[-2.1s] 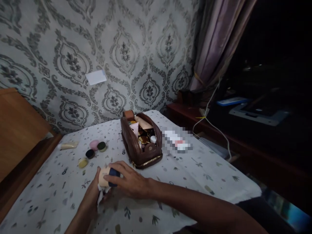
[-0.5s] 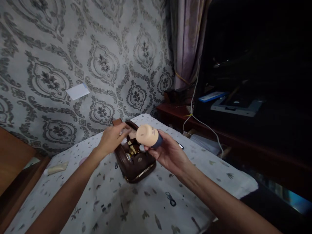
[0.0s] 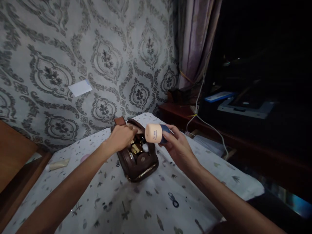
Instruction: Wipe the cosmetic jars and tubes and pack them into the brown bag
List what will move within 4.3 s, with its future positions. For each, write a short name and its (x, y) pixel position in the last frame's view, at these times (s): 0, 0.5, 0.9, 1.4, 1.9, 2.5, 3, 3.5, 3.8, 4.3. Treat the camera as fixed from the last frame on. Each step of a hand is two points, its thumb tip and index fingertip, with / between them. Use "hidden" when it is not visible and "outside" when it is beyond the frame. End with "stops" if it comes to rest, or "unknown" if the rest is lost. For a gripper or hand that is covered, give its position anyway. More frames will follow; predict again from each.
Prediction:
peach jar with blue lid: (157, 134) (140, 141) (132, 144) (130, 139) (129, 138) (129, 138) stops
white wipe: hidden hidden hidden hidden hidden (121, 134) (115, 128) (113, 128) (114, 128) hidden
left hand: (133, 134)/(133, 134) (126, 133)/(128, 134) (122, 134)/(125, 134) (119, 134)/(123, 133) (119, 134)/(123, 132) (120, 133)/(123, 134) (119, 125)/(120, 126) (115, 125)/(117, 126) (116, 126)/(118, 126) unknown
right hand: (162, 131)/(161, 127) (142, 143)/(143, 133) (133, 149)/(126, 138) (130, 143)/(125, 135) (129, 139)/(126, 133) (132, 137)/(127, 129) (131, 133)/(131, 131) (127, 129)/(126, 130) (123, 129)/(120, 129) (124, 131)/(122, 132)

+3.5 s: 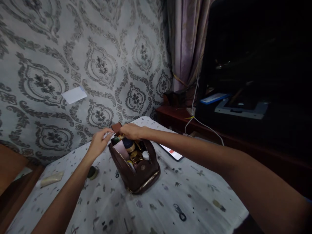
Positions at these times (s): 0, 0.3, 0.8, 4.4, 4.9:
white wipe: (109, 136) (110, 136) hidden (90, 195) (88, 212)
right hand: (125, 136)/(123, 137) (120, 136)/(118, 136) (122, 138)/(119, 139) (117, 128)/(113, 128) (130, 139)/(126, 140)

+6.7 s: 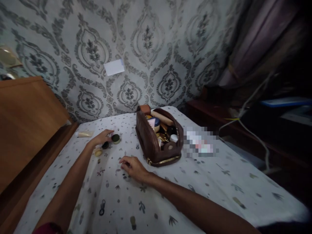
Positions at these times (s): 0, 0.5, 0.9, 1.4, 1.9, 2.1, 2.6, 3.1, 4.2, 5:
pink jar: (109, 136) (110, 133) (124, 159) (121, 160) (126, 156) (126, 156) (126, 157) (122, 161) (122, 163) (127, 155)
white wipe: (110, 135) (106, 134) (118, 156) (113, 163) (118, 175) (118, 177) (115, 168) (115, 157) stops
left hand: (114, 136)/(114, 132) (114, 135)/(111, 128) (122, 152)/(120, 156) (110, 150)/(114, 154) (119, 154)/(125, 156) (122, 156)/(128, 164) (113, 153)/(115, 158) (114, 153)/(120, 151) (116, 155)/(118, 157) (118, 156)/(118, 154)
right hand: (122, 166)/(118, 164) (120, 162)/(122, 148) (118, 172)/(119, 156) (116, 170)/(119, 153) (117, 166)/(123, 150) (119, 165)/(124, 152) (119, 165)/(125, 153) (119, 171)/(119, 155) (120, 171)/(118, 158) (121, 163)/(124, 150)

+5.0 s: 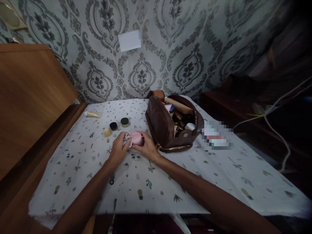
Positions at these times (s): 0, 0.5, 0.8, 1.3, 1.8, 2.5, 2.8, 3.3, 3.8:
pink jar: (136, 138) (134, 138) (132, 140) (132, 139) (128, 148) (131, 144) (132, 143) (130, 146) (127, 146)
white wipe: (128, 139) (128, 138) (126, 138) (123, 134) (114, 135) (124, 137) (130, 138) (128, 136) (119, 151)
left hand: (130, 138)/(129, 136) (133, 140)/(130, 129) (133, 140)/(129, 129) (124, 133)/(125, 128) (104, 126)/(112, 128) (119, 130)/(125, 136) (132, 139)/(136, 133) (127, 132)/(128, 138) (123, 135)/(128, 142)
right hand: (131, 145)/(135, 134) (137, 136)/(137, 135) (136, 137)/(135, 136) (136, 136)/(134, 135) (131, 145)/(131, 144) (135, 141)/(134, 140) (134, 143)/(134, 139) (128, 155)/(129, 139) (127, 156)/(128, 137)

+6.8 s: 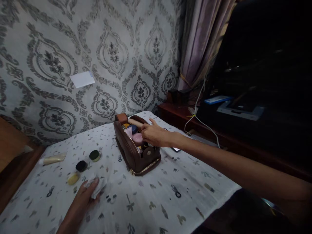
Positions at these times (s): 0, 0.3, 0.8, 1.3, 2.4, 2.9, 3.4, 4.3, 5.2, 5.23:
small jar with dark green lid: (95, 155) (95, 155) (95, 155) (95, 155) (95, 155) (95, 155) (99, 161) (108, 173) (106, 176) (106, 175)
small yellow jar: (73, 178) (73, 178) (73, 178) (74, 177) (83, 171) hidden hidden (84, 171) stops
white wipe: hidden (94, 186) (83, 177) (63, 179) (67, 182) (84, 161) (97, 154) (106, 172) (105, 176) (104, 176)
right hand: (145, 138)/(147, 142) (137, 138)/(143, 144) (102, 187)/(115, 189) (101, 187)/(115, 187) (100, 189)/(114, 189) (101, 191)/(114, 191) (105, 192)/(116, 193) (105, 186)/(105, 170) (107, 185)/(108, 172) (107, 185)/(109, 171)

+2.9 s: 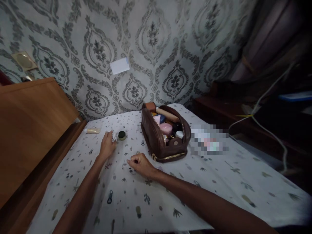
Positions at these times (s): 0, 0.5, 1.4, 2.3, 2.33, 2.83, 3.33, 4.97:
small jar with dark green lid: (122, 136) (125, 141) (132, 152) (130, 153) (130, 153) (130, 153) (133, 156) (134, 152)
white wipe: (115, 137) (125, 134) (133, 149) (131, 152) (131, 151) (133, 151) (132, 154) (127, 160)
left hand: (113, 141)/(113, 132) (127, 134)/(124, 132) (139, 146)/(137, 146) (134, 150)/(132, 149) (134, 150)/(132, 148) (138, 149)/(135, 147) (134, 150)/(132, 152) (128, 145)/(125, 153)
right hand: (127, 161)/(137, 166) (130, 163)/(139, 168) (130, 159)/(131, 147) (132, 160)/(134, 150) (132, 159)/(134, 149) (133, 157)/(132, 148) (130, 163)/(134, 154) (129, 156)/(131, 142)

